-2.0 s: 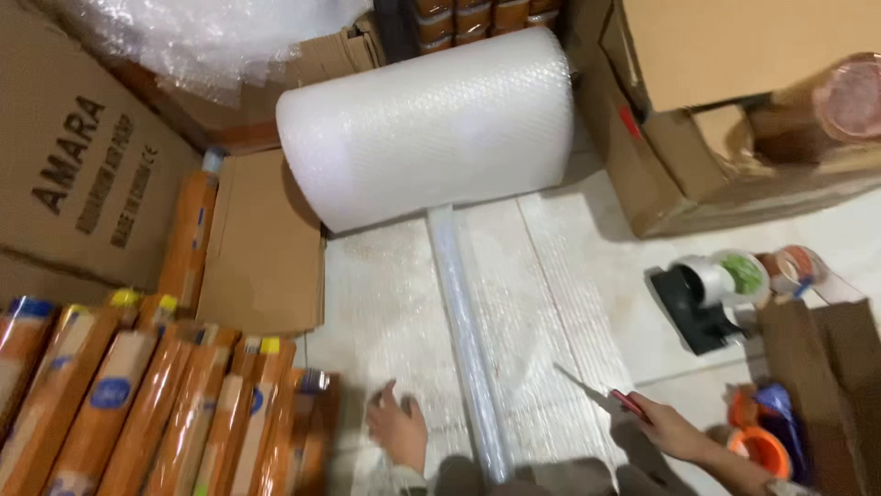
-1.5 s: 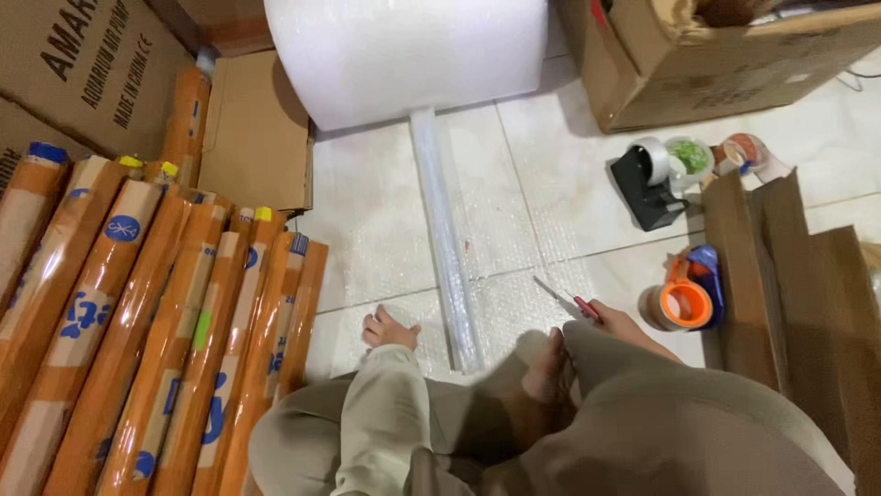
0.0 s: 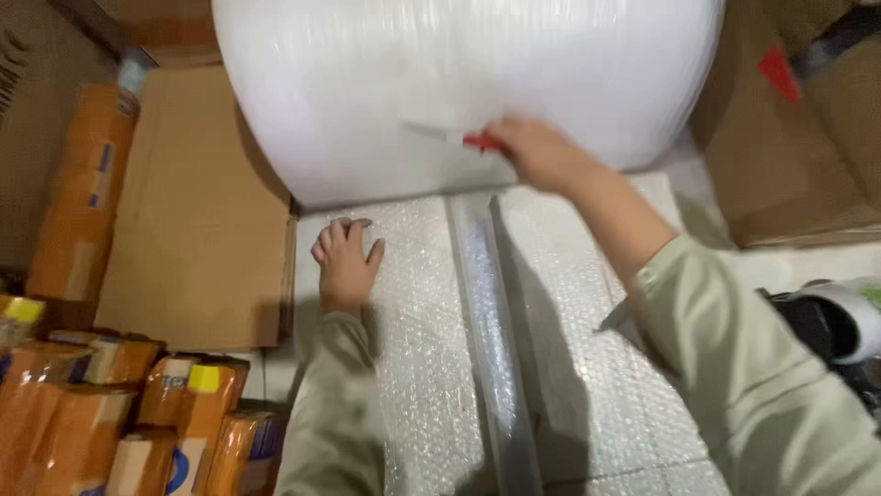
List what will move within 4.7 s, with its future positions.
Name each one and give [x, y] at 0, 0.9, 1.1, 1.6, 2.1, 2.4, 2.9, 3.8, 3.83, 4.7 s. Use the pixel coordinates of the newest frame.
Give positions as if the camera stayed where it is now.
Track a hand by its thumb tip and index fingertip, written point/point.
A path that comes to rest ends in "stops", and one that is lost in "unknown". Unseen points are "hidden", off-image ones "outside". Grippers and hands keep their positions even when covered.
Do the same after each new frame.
red utility knife: [472, 139] [368, 202] [369, 207] [402, 204] [532, 180] [658, 171] [699, 234] [693, 244] stops
bubble wrap sheet: [516, 351] [516, 351] [516, 351] [516, 351] [516, 351] [516, 351] [516, 351] [520, 356] [521, 357] [489, 370]
large bubble wrap roll: [468, 83] [468, 83] [468, 83] [468, 83] [468, 83] [468, 83] [468, 83] [473, 48] stops
left hand: [380, 241]/[367, 227] [378, 250]/[338, 225] [377, 248]/[338, 223] [378, 248]/[338, 223] [378, 249]/[337, 223] [374, 247]/[336, 222] [374, 245]/[335, 219] [363, 298]/[331, 267] [363, 307]/[332, 273] outside/[406, 453]
right hand: [491, 148]/[481, 149] [397, 201]/[354, 200] [396, 204]/[355, 206] [423, 202]/[388, 206] [556, 176]/[517, 183] [690, 174]/[643, 169] [688, 273]/[702, 226] [513, 194]/[477, 186] [516, 216]/[481, 212] [620, 383]/[616, 379]

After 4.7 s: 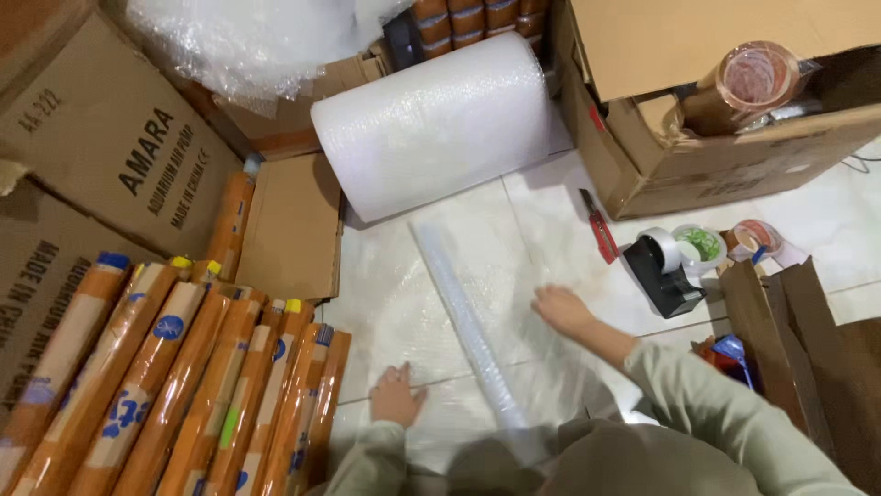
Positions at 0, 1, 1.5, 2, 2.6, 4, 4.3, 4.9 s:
long silvery tube: [471, 338] [504, 300] [497, 304] [516, 359] [525, 373] [520, 374] [507, 377] [504, 379]
bubble wrap sheet: [475, 338] [493, 313] [489, 323] [496, 309] [496, 299] [499, 293] [486, 298] [487, 300]
left hand: [429, 391]/[408, 366] [414, 377]/[385, 357] [485, 402]/[492, 385] [503, 402]/[506, 395] [495, 401]/[497, 395] stops
right hand: [542, 311]/[541, 310] [574, 324]/[573, 295] [531, 304]/[502, 285] [537, 372]/[514, 344] [539, 387]/[512, 360] [539, 384]/[512, 359] [534, 378]/[514, 358] [535, 386]/[511, 359]

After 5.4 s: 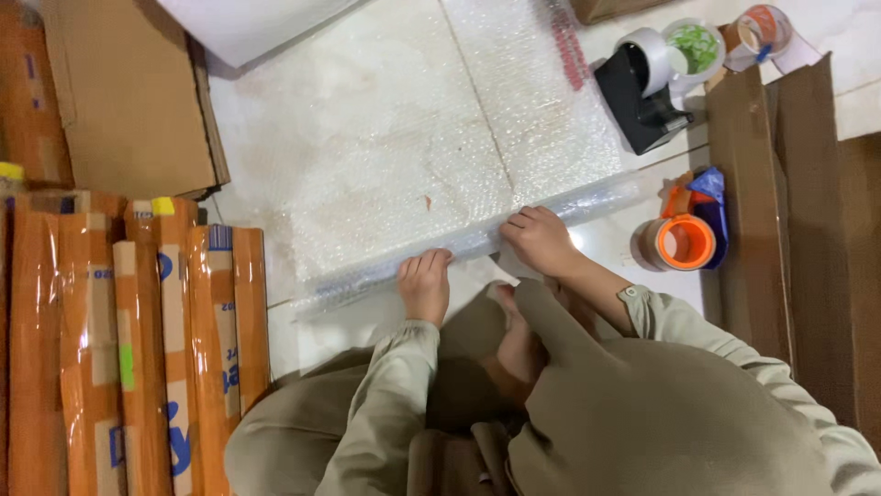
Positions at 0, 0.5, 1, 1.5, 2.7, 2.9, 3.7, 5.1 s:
long silvery tube: [471, 241] [470, 242] [470, 232] [467, 221] [458, 219] [458, 225] [465, 240] [468, 241]
bubble wrap sheet: [434, 145] [433, 156] [433, 144] [434, 137] [425, 140] [431, 148] [442, 165] [450, 175]
left hand: [450, 258]/[448, 257] [448, 256]/[442, 253] [439, 238]/[431, 239] [433, 224]/[432, 218] [380, 260]/[365, 240] [380, 261]/[365, 236] [380, 268]/[366, 257] [454, 273]/[436, 235]
right hand: [504, 236]/[508, 234] [501, 237]/[502, 236] [501, 216]/[497, 213] [502, 229]/[494, 204] [524, 213]/[526, 182] [526, 217]/[528, 185] [520, 229]/[540, 205] [484, 255]/[474, 226]

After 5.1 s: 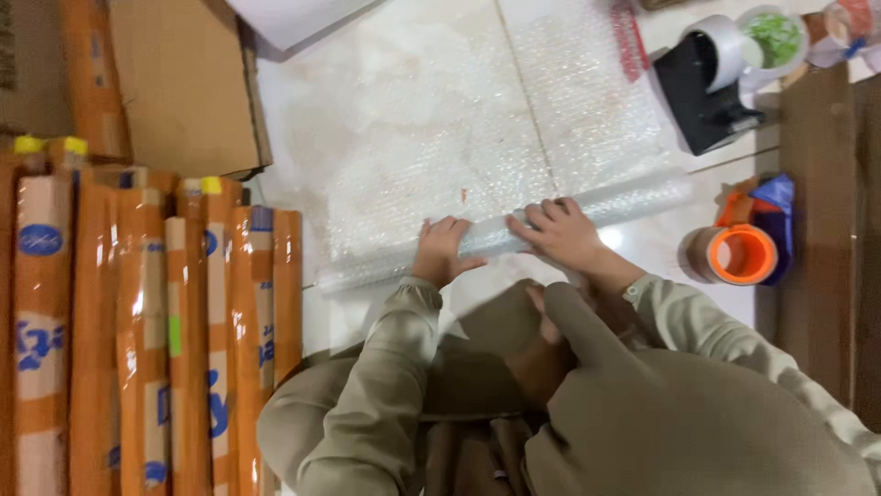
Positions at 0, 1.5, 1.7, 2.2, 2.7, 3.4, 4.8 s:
long silvery tube: [502, 234] [503, 237] [499, 229] [498, 223] [487, 215] [506, 249] [497, 215]
bubble wrap sheet: [489, 165] [496, 180] [492, 171] [491, 177] [480, 182] [497, 214] [492, 191]
left hand: [485, 265]/[470, 226] [478, 245]/[462, 240] [471, 228]/[460, 213] [470, 211]/[459, 205] [378, 271]/[380, 231] [485, 269]/[467, 252] [464, 215]/[454, 207]
right hand: [518, 250]/[510, 219] [515, 249]/[520, 223] [510, 234]/[522, 211] [501, 247]/[499, 218] [505, 231]/[494, 204] [514, 267]/[505, 239] [496, 235]/[481, 209]

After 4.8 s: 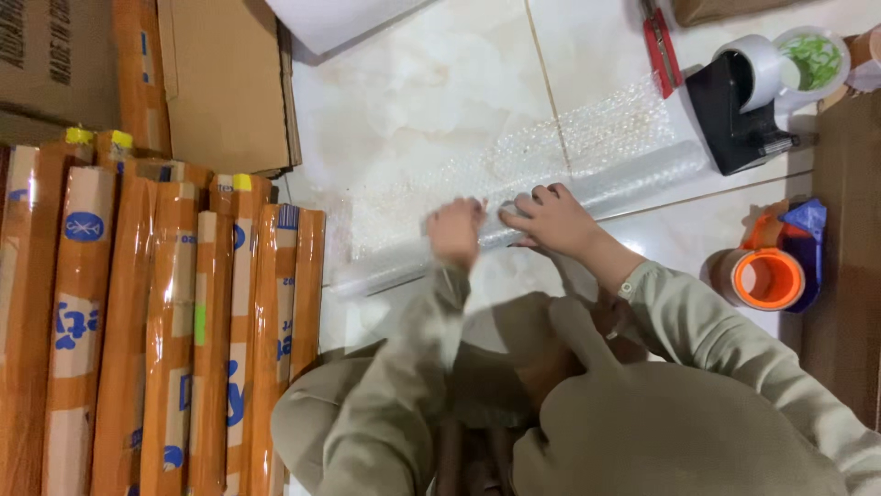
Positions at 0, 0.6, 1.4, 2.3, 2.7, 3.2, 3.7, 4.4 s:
long silvery tube: [520, 223] [531, 252] [526, 238] [537, 253] [537, 253] [534, 255] [534, 246] [532, 247]
bubble wrap sheet: [516, 200] [530, 241] [526, 238] [537, 253] [537, 253] [534, 255] [534, 246] [532, 247]
left hand: [487, 222]/[477, 214] [514, 248]/[502, 248] [506, 217]/[502, 219] [503, 260]/[519, 258] [504, 263]/[522, 264] [510, 268]/[523, 267] [503, 267]/[506, 272] [523, 265]/[521, 239]
right hand: [518, 243]/[505, 216] [522, 260]/[526, 243] [522, 244]/[522, 241] [764, 152]/[767, 136] [788, 122]/[785, 131] [773, 175]/[775, 176] [505, 248]/[516, 257] [638, 218]/[637, 195]

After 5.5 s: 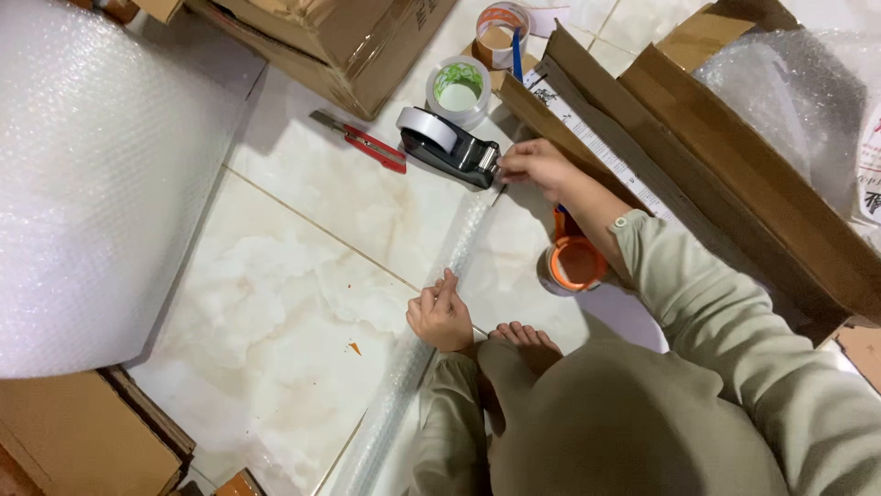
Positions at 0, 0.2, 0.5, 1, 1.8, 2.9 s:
long silvery tube: [420, 338] [418, 341] [413, 352] [407, 359] [390, 335] [368, 339]
bubble wrap sheet: [420, 338] [418, 341] [413, 352] [407, 359] [390, 335] [368, 339]
left hand: [449, 275]/[455, 276] [446, 277]/[456, 278] [448, 279]/[457, 278] [454, 275]/[441, 281] [357, 492]/[341, 471] [352, 479]/[346, 481]
right hand: [497, 162]/[503, 166] [493, 183]/[504, 184] [443, 252]/[455, 254] [466, 255]/[473, 239] [452, 181]/[436, 159] [350, 456]/[351, 455]

